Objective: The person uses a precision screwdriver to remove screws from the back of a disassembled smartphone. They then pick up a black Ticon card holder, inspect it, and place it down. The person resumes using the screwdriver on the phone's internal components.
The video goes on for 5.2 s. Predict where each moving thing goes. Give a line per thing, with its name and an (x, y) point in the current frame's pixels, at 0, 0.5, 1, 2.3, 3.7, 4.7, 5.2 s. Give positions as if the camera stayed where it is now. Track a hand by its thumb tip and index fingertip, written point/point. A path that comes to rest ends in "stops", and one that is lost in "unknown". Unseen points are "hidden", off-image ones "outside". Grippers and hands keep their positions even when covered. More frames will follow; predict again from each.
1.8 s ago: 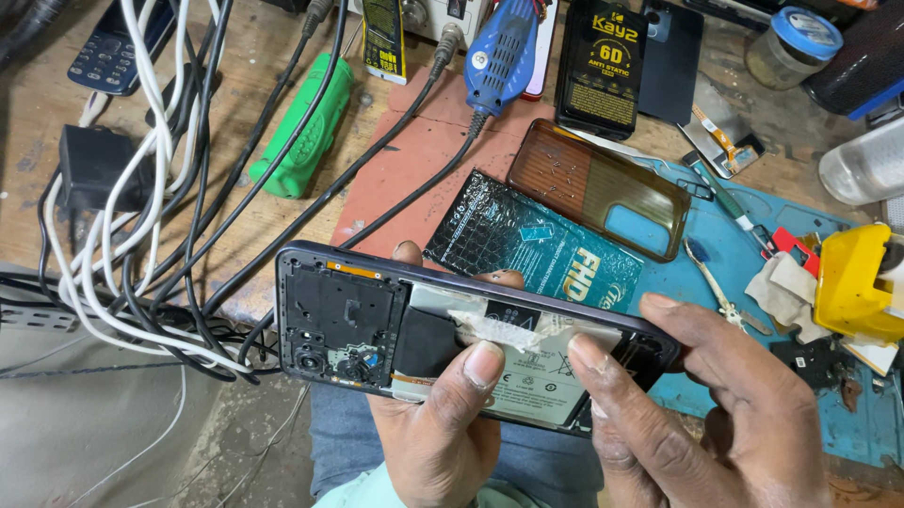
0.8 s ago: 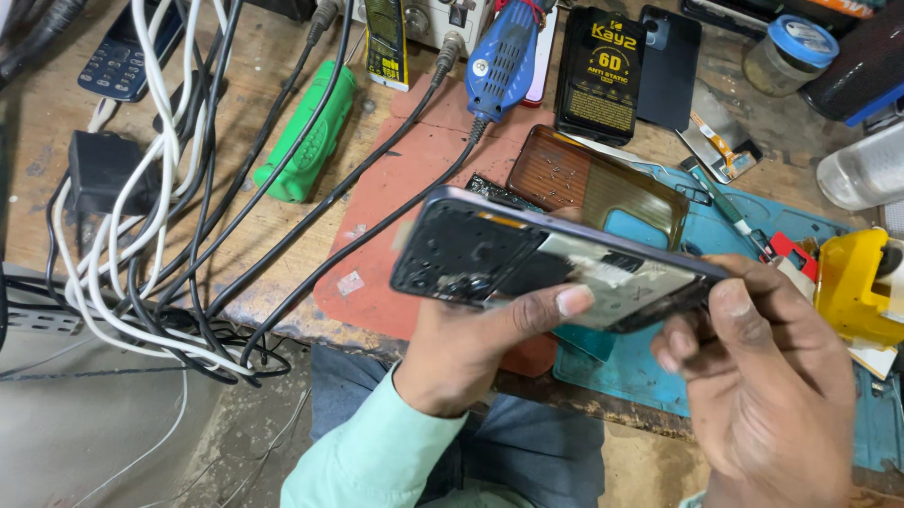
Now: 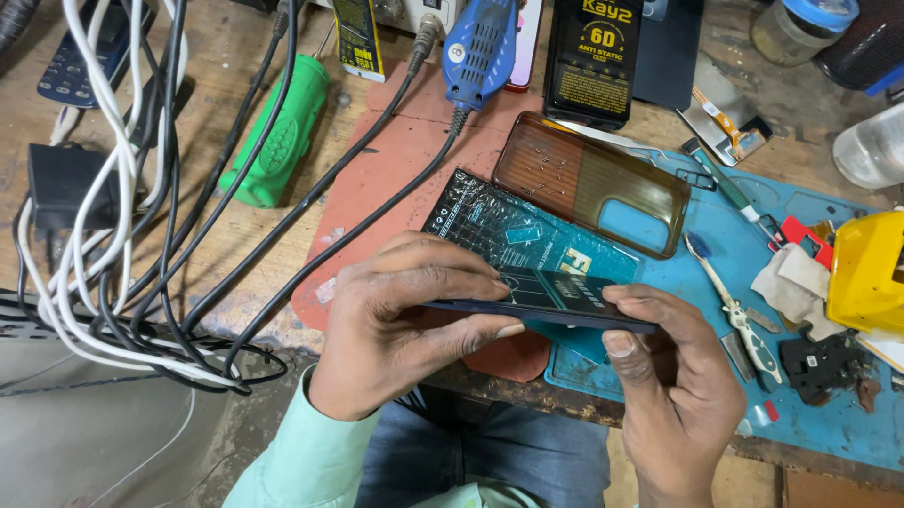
smartphone with open back and Ticon screen film: (540, 302) (536, 305) (587, 355) (598, 382) (547, 266) (586, 347) (598, 381)
left hand: (507, 335)/(493, 291) (514, 334)/(497, 297) (503, 372)/(495, 320) outside/(560, 433) (505, 312)/(489, 233) (528, 372)/(478, 240) (542, 413)/(551, 350)
right hand: (609, 337)/(630, 307) (575, 334)/(610, 298) (739, 412)/(738, 346) (697, 441)/(675, 385) (621, 423)/(633, 389) (651, 412)/(673, 366) (669, 432)/(668, 398)

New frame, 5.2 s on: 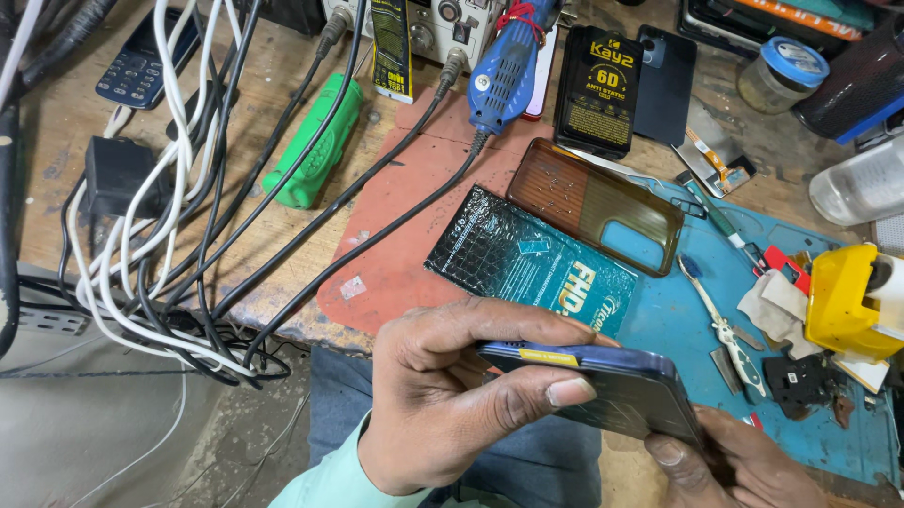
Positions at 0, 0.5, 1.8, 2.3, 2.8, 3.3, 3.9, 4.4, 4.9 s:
smartphone with open back and Ticon screen film: (600, 388) (599, 395) (515, 298) (577, 236) (534, 248) (529, 255) (538, 250) (541, 248) (532, 254)
left hand: (566, 392)/(574, 337) (579, 419)/(555, 305) (567, 331)/(509, 228) (579, 215)/(564, 109) (505, 248)/(500, 146) (493, 257)/(500, 162) (578, 407)/(470, 252) (684, 293)/(598, 253) (664, 262)/(619, 242)
right hand: (663, 448)/(662, 415) (663, 447)/(667, 420) (577, 388)/(605, 333) (624, 281)/(625, 229) (566, 296)/(585, 239) (560, 295)/(573, 241) (581, 290)/(586, 241) (579, 284)/(597, 236) (572, 290)/(590, 241)

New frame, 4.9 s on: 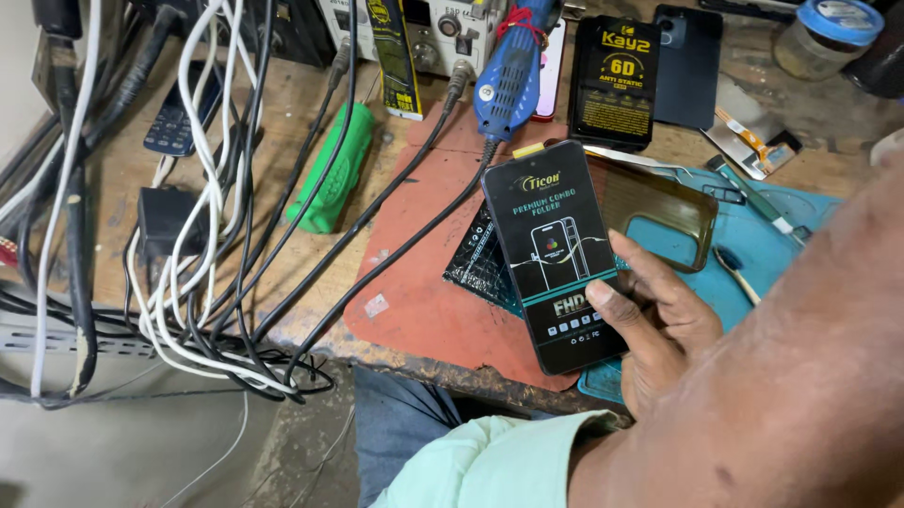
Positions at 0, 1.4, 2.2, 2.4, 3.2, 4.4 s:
smartphone with open back and Ticon screen film: (555, 255) (503, 274) (512, 265) (509, 260) (606, 253) (555, 278)
left hand: (705, 251)/(654, 233) (495, 317)/(492, 284) (496, 302)/(500, 267) (503, 300)/(505, 258) (517, 284)/(391, 156) (510, 327)/(486, 208)
right hand: (600, 291)/(616, 237) (562, 309)/(562, 250) (567, 312)/(593, 235) (579, 323)/(588, 252) (647, 313)/(675, 278) (602, 360)/(601, 318)

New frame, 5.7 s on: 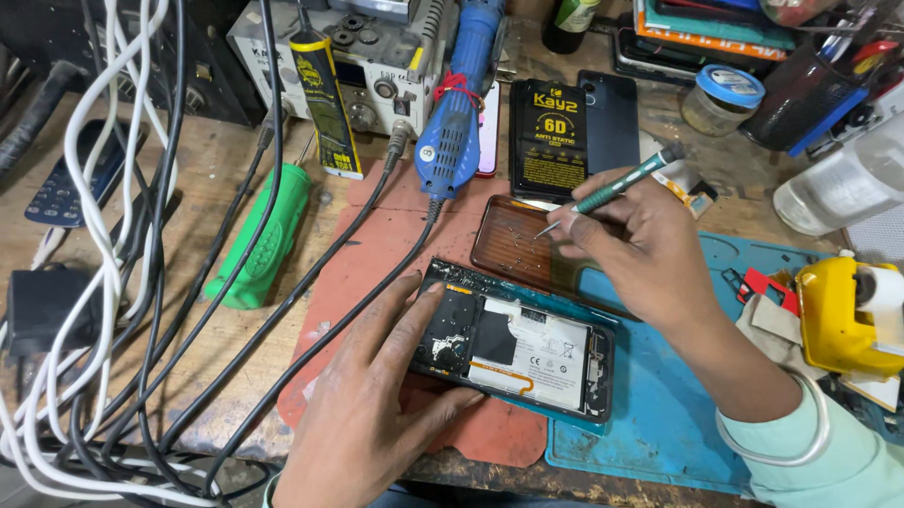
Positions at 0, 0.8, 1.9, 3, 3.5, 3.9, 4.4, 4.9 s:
green precision screwdriver: (607, 192) (614, 194) (536, 299) (581, 283) (544, 251) (524, 265) (504, 271) (499, 271)
left hand: (470, 400)/(432, 286) (473, 397)/(430, 279) (476, 391)/(411, 261) (465, 392)/(405, 364) (427, 375)/(398, 359) (429, 376)/(401, 376) stops
right hand: (572, 221)/(578, 196) (584, 213)/(594, 209) (507, 290)/(541, 272) (564, 296)/(561, 298) (533, 286)/(624, 182) (513, 300)/(571, 202) (502, 305)/(538, 225) (499, 310)/(535, 216)

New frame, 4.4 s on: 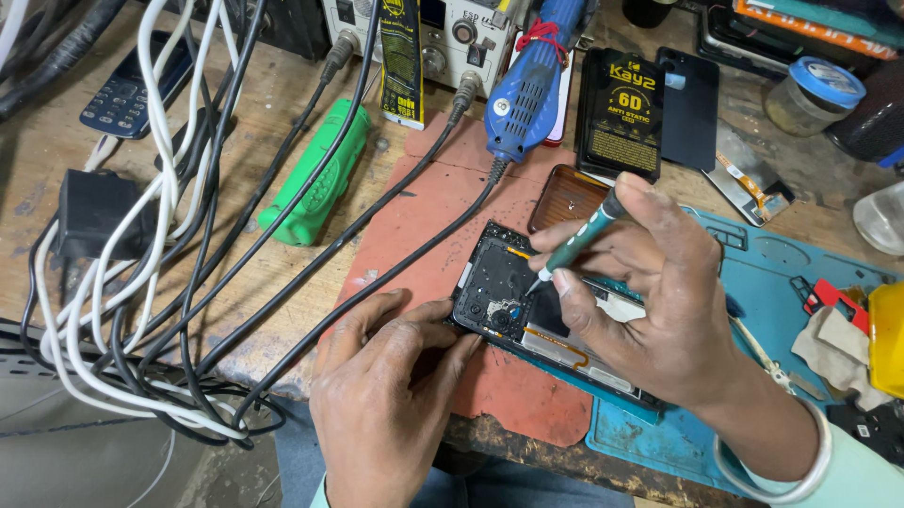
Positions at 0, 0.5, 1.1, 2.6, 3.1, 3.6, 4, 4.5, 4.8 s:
green precision screwdriver: (579, 241) (577, 240) (581, 239) (587, 248) (585, 251) (716, 205) (617, 250) (600, 247) (613, 240)
left hand: (470, 345)/(443, 340) (469, 344)/(442, 339) (558, 433)/(533, 334) (556, 429)/(519, 328) stops
right hand: (560, 281)/(633, 192) (559, 285)/(635, 182) (560, 275)/(640, 169) (555, 284)/(651, 186) (552, 289)/(638, 192) (681, 229)/(706, 208) (599, 265)/(626, 231) (604, 264)/(613, 228) (605, 251)/(614, 218)

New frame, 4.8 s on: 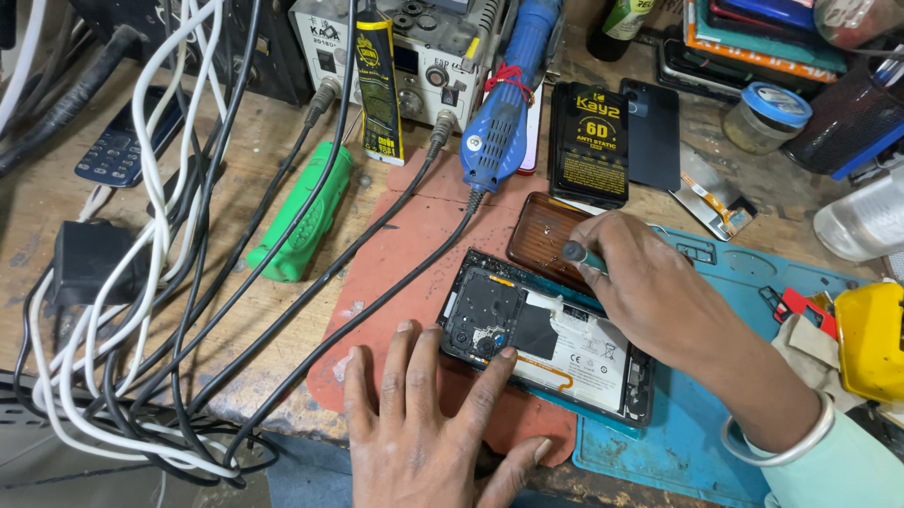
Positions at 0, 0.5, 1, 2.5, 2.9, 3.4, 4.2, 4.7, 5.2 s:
green precision screwdriver: (589, 260) (513, 313) (501, 358) (525, 242) (521, 247) (503, 250) (492, 247) (500, 249) (503, 246)
right hand: (582, 271)/(588, 239) (510, 313)/(524, 294) (493, 325)/(494, 311) (523, 271)/(577, 182) (519, 281)/(569, 198) (501, 281)/(537, 191) (496, 288)/(527, 185) (489, 292)/(534, 189) (489, 293)/(540, 193)

